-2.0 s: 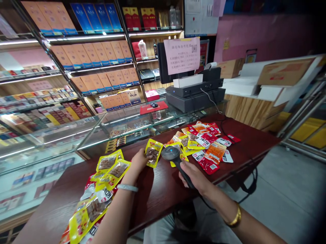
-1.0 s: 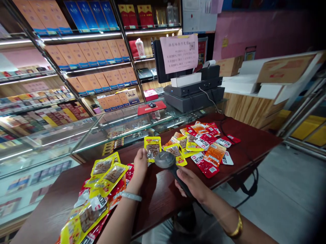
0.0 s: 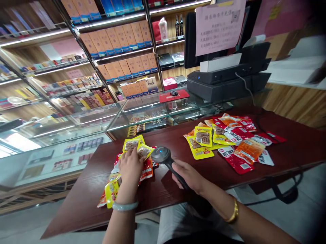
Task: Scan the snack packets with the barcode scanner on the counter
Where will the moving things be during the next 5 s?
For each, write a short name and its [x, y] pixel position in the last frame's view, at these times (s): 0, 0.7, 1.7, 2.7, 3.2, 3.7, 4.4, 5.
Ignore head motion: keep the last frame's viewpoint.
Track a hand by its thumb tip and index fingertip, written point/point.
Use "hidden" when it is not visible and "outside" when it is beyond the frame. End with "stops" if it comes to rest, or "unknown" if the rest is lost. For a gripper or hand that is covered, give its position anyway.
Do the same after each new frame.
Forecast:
handheld barcode scanner: [163, 157] [177, 152] [204, 148] [194, 155] [195, 151] [201, 148] [211, 148] [195, 159]
yellow snack packet: [143, 152] [154, 148] [206, 131] stops
red and white snack packet: hidden hidden [143, 164] [169, 157] [172, 148] [178, 144] [224, 135] [224, 135]
left hand: [144, 155]/[137, 149] [159, 151]/[150, 152] [180, 148]/[177, 140] [171, 157]/[164, 152] [171, 145]/[170, 142] [182, 139]/[177, 137] [169, 139]/[164, 132] [163, 174]/[155, 169]
right hand: [172, 163]/[173, 171] [188, 161]/[182, 166] [215, 158]/[208, 165] [205, 164]/[200, 171] [207, 161]/[202, 168] [214, 158]/[204, 162] [224, 159]/[211, 161] [208, 170]/[197, 169]

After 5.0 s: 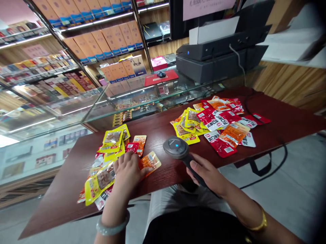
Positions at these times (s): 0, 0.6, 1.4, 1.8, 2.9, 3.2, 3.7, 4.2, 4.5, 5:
handheld barcode scanner: [178, 149] [183, 151] [215, 113] [157, 143] [171, 132] [179, 131] [206, 116] [169, 141] [162, 148] [173, 152]
orange snack packet: [149, 163] [162, 152] [203, 109] [203, 109] [203, 109] [203, 109] hidden hidden hidden hidden
orange snack packet: [139, 144] [139, 144] [139, 144] [137, 144] [157, 134] [162, 133] [200, 109] stops
red and white snack packet: [131, 148] [131, 148] [131, 148] [131, 148] [131, 148] [131, 148] [131, 148] [138, 155] [149, 153] [155, 152]
left hand: [147, 165]/[139, 160] [162, 151]/[156, 150] [195, 123]/[192, 113] [141, 150]/[134, 143] [156, 136]/[151, 131] [162, 134]/[155, 131] [196, 120]/[189, 109] [145, 160]/[137, 148] [153, 163]/[149, 150] [156, 156]/[149, 153]
right hand: [189, 160]/[180, 158] [197, 162]/[186, 161] [224, 123]/[218, 133] [164, 150]/[168, 158] [181, 142]/[182, 151] [188, 140]/[185, 148] [215, 127]/[207, 134] [179, 150]/[180, 157] [171, 157]/[171, 163] [184, 161]/[181, 165]

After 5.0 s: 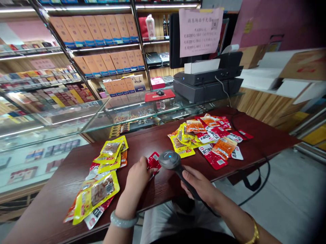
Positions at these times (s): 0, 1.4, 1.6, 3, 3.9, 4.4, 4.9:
handheld barcode scanner: [171, 162] [216, 127] [207, 136] [159, 163] [213, 129] [182, 150] [151, 170]
red and white snack packet: [153, 163] [205, 122] [205, 122] [205, 122] hidden hidden hidden
yellow snack packet: [97, 196] [97, 196] [97, 196] hidden [197, 122] [208, 129] [208, 129]
red and white snack packet: [97, 214] [97, 214] [97, 214] [97, 214] [97, 214] [97, 214] [124, 188]
left hand: [153, 168]/[147, 165] [201, 129]/[193, 119] [186, 144]/[181, 131] unknown
right hand: [182, 170]/[178, 176] [225, 135]/[215, 142] [216, 145]/[211, 152] [170, 173]/[163, 175] [223, 137]/[212, 143] [191, 160]/[188, 168] [161, 179]/[156, 180]

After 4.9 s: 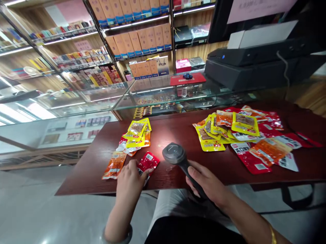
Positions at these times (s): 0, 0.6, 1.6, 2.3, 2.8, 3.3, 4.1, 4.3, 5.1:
handheld barcode scanner: [176, 155] [195, 151] [265, 128] [151, 146] [131, 158] [184, 144] [177, 138] [168, 139] [182, 131]
red and white snack packet: [147, 165] [175, 153] [232, 116] stops
orange snack packet: [115, 165] [115, 165] [115, 165] [115, 165] [112, 162] [139, 157] [208, 142] stops
yellow snack packet: [135, 129] [135, 129] [135, 129] [135, 129] [135, 129] [135, 129] [135, 129] [135, 129] [159, 132]
left hand: [148, 167]/[138, 165] [173, 151]/[167, 148] [225, 122]/[222, 115] [141, 152]/[139, 147] [115, 167]/[104, 170] unknown
right hand: [187, 166]/[179, 166] [210, 162]/[197, 160] [289, 142]/[255, 142] [158, 152]/[159, 160] [135, 163]/[137, 169] [195, 156]/[189, 161] [188, 147]/[183, 153] [177, 147]/[174, 154] [194, 140]/[187, 147]

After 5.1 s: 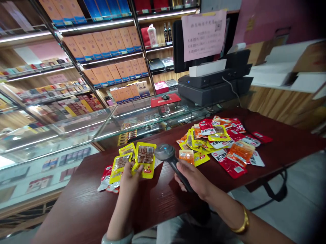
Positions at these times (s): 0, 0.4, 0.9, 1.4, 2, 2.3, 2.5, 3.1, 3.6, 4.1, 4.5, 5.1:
handheld barcode scanner: [166, 154] [174, 150] [161, 159] [163, 160] [168, 158] [171, 153] [169, 156] [169, 159] [169, 161] [172, 154] [167, 159] [160, 166]
yellow snack packet: [145, 159] [164, 152] [178, 150] [178, 150] [178, 150] [178, 150] [178, 150] [178, 150] [178, 150] hidden hidden hidden
yellow snack packet: [121, 166] [121, 166] [122, 166] [139, 166] [160, 147] [170, 162] [176, 186] stops
yellow snack packet: [128, 151] [128, 151] [128, 151] [128, 151] [128, 151] [128, 151] [128, 150] [144, 154] [151, 148] [167, 142] [189, 166] [189, 166]
red and white snack packet: [113, 186] [113, 186] [113, 186] [113, 186] [113, 186] [113, 186] [113, 186] [113, 186] [113, 186] [113, 186] [106, 177] [127, 171]
left hand: [143, 165]/[136, 167] [162, 158]/[157, 158] [125, 168]/[109, 167] [133, 166]/[129, 170] [152, 151]/[150, 155] [163, 149]/[161, 147] [139, 149]/[131, 149] [139, 153]/[133, 148] [149, 157]/[143, 149] [163, 154]/[157, 145] [132, 169]/[121, 164] [130, 173]/[124, 175]
right hand: [177, 162]/[174, 169] [182, 159]/[183, 169] [170, 167]/[173, 177] [172, 168]/[172, 177] [179, 167]/[178, 175] [181, 164]/[180, 172] [179, 166]/[180, 175] [179, 168]/[176, 173] [180, 171]/[174, 173] [181, 165]/[181, 174] [175, 169]/[178, 178] [169, 174]/[172, 183]

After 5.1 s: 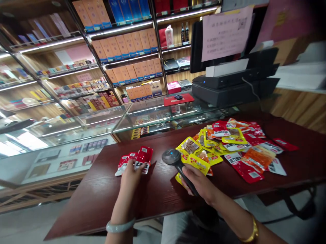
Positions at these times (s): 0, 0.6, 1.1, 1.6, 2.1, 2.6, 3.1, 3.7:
handheld barcode scanner: [173, 159] [184, 150] [184, 151] [178, 156] [180, 158] [179, 158] [187, 152] [177, 157]
red and white snack packet: [143, 159] [171, 156] [190, 145] stops
orange snack packet: [146, 157] [146, 157] [146, 157] [161, 164] [165, 166] [166, 160] [175, 151] [188, 140]
left hand: [143, 163]/[138, 164] [173, 159]/[167, 159] [159, 160]/[152, 151] [156, 164]/[150, 161] [162, 169]/[157, 167] [166, 164]/[158, 163] [177, 157]/[170, 156] [131, 163]/[125, 163]
right hand: [182, 166]/[183, 176] [193, 158]/[192, 169] [193, 161]/[194, 172] [188, 164]/[189, 175] [190, 167]/[188, 173] [192, 169]/[186, 175] [197, 162]/[194, 171] [185, 168]/[185, 176]

